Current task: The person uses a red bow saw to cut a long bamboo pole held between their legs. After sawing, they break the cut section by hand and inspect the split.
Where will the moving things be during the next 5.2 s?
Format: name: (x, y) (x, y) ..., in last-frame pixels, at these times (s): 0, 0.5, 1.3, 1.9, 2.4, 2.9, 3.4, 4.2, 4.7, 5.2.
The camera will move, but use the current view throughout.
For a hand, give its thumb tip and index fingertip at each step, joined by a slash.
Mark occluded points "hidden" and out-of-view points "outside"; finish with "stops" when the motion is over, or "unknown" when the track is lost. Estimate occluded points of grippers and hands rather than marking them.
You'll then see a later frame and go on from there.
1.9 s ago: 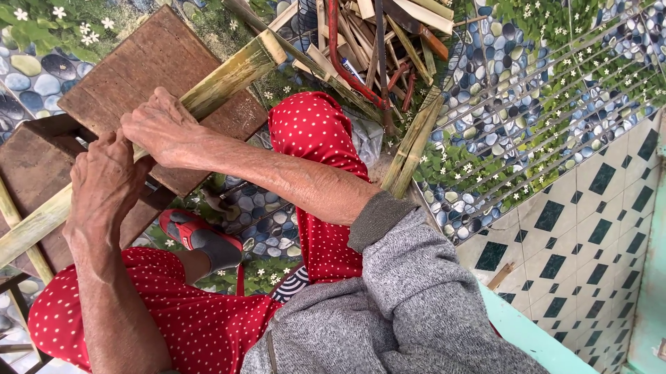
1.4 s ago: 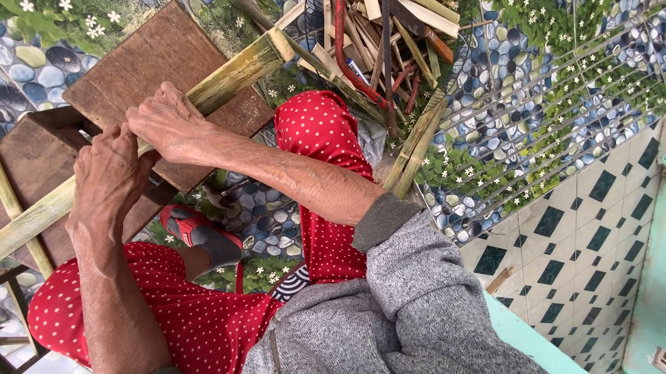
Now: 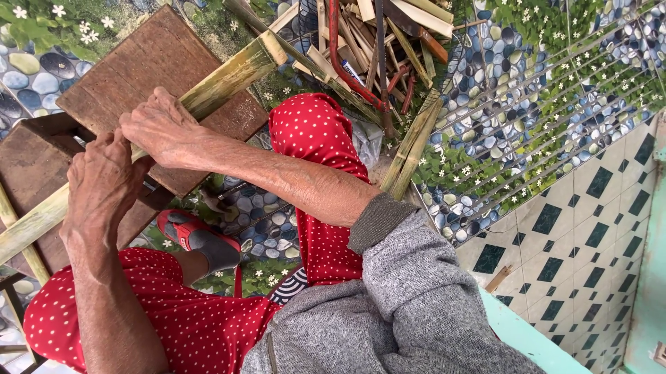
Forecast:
left hand: (149, 163)/(127, 152) (151, 163)/(127, 152) (150, 163)/(128, 149) (152, 162)/(129, 151) (153, 161)/(126, 150) (153, 161)/(126, 150) (153, 161)/(125, 149) (148, 159)/(124, 145) (145, 161)/(122, 135) (148, 158)/(125, 132)

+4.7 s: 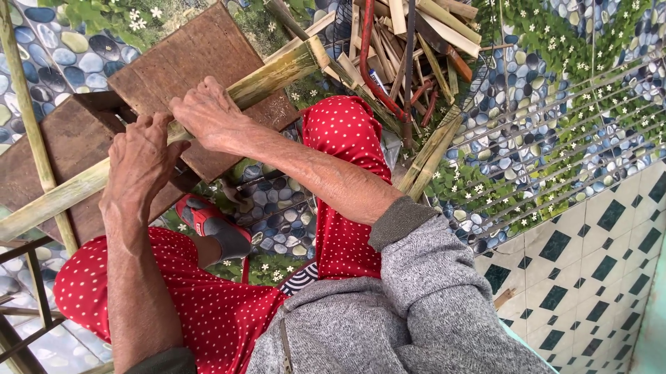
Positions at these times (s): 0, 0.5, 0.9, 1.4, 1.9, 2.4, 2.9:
split bamboo slat: (170, 134) (170, 132) (174, 132) (171, 134) (201, 150) (211, 142) (229, 117)
left hand: (187, 145)/(170, 120) (188, 144)/(171, 118) (188, 144)/(169, 124) (186, 146)/(170, 128) (229, 124)/(209, 98) (228, 127)/(222, 116) (248, 118)/(206, 90)
right hand: (206, 120)/(193, 118) (191, 121)/(188, 118) (208, 128)/(193, 115) (223, 121)/(205, 111) (201, 106)/(195, 103) (194, 93)/(181, 91) (178, 125)/(174, 115)

